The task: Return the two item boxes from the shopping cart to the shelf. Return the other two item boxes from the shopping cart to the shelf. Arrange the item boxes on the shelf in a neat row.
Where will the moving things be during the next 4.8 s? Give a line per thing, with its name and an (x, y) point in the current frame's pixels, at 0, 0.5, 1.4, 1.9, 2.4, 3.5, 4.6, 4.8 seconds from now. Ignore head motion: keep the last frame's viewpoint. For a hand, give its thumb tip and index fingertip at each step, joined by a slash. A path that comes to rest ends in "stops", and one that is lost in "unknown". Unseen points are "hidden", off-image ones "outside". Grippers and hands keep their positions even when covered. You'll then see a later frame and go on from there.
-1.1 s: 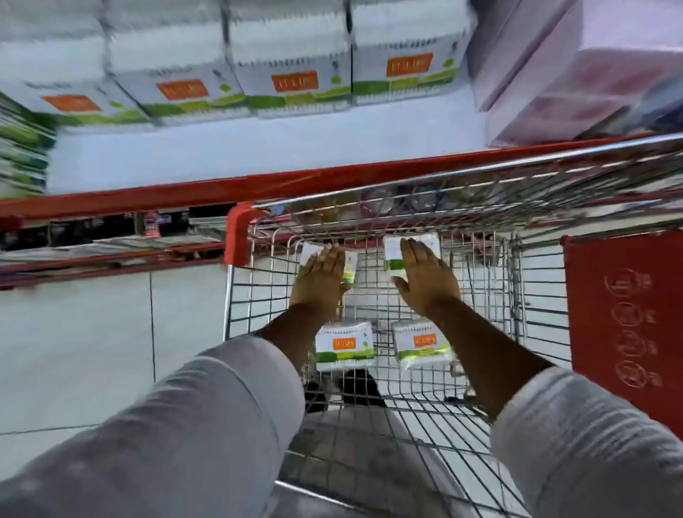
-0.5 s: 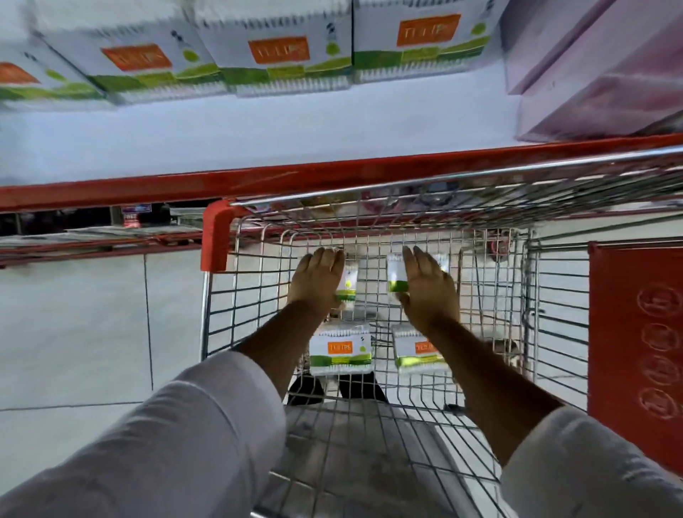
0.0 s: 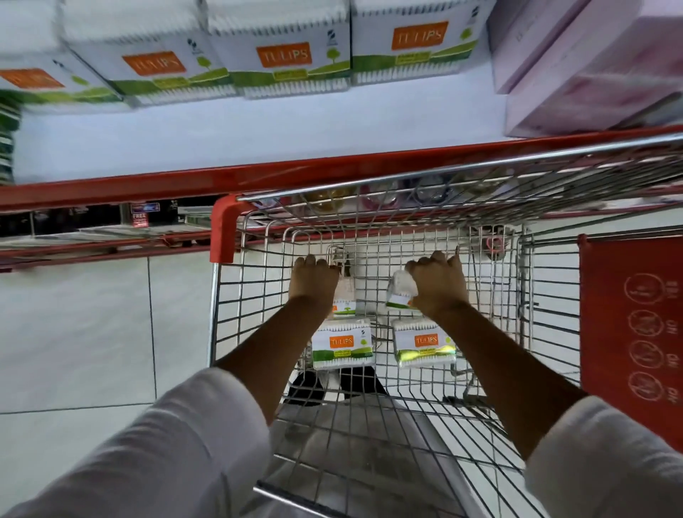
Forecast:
white Tulips cotton swab box: (333, 295) (287, 264) (156, 135) (111, 127) (111, 127) (111, 127) (90, 130) (80, 119)
white Tulips cotton swab box: (414, 290) (375, 274) (102, 118) (123, 114) (123, 114) (123, 114) (154, 110) (151, 97)
white Tulips cotton swab box: (341, 344) (341, 344) (341, 344) (341, 344) (348, 347) (312, 90) (287, 107) (287, 107)
white Tulips cotton swab box: (424, 342) (424, 342) (424, 342) (421, 343) (419, 345) (442, 53) (420, 80) (420, 80)
left hand: (321, 298)/(323, 270) (245, 311)/(247, 248) (23, 149)/outside (329, 350)/(332, 292) (337, 366)/(336, 306) (285, 112)/(285, 5) outside/(57, 136) (2, 91)/(65, 132)
right hand: (417, 297)/(414, 269) (387, 314)/(374, 238) (150, 140)/(76, 41) (367, 329)/(370, 277) (421, 355)/(404, 308) (468, 73)/outside (92, 98)/(152, 120) (87, 86)/(146, 111)

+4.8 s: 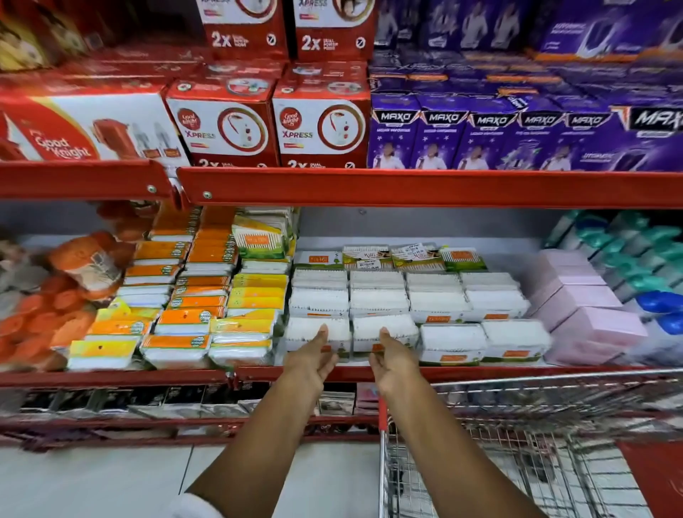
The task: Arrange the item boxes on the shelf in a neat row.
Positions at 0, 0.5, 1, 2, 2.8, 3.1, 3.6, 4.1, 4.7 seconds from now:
white Tulips cotton swab box: (452, 343) (452, 343) (455, 342) (446, 331) stops
white Tulips cotton swab box: (515, 340) (515, 340) (523, 340) (512, 330) stops
left hand: (331, 326)/(329, 342) (332, 317)/(331, 333) (451, 333)/(447, 358) (453, 319)/(441, 336) (406, 320)/(377, 290) (340, 344)/(332, 268) (341, 341)/(333, 269) (395, 342)/(382, 262) (402, 341)/(394, 271)
right hand: (376, 329)/(378, 337) (373, 325)/(369, 331) (498, 343)/(493, 343) (506, 330)/(501, 333) (415, 326)/(434, 277) (389, 343)/(384, 267) (387, 337)/(380, 269) (440, 346)/(435, 265) (457, 342)/(443, 274)

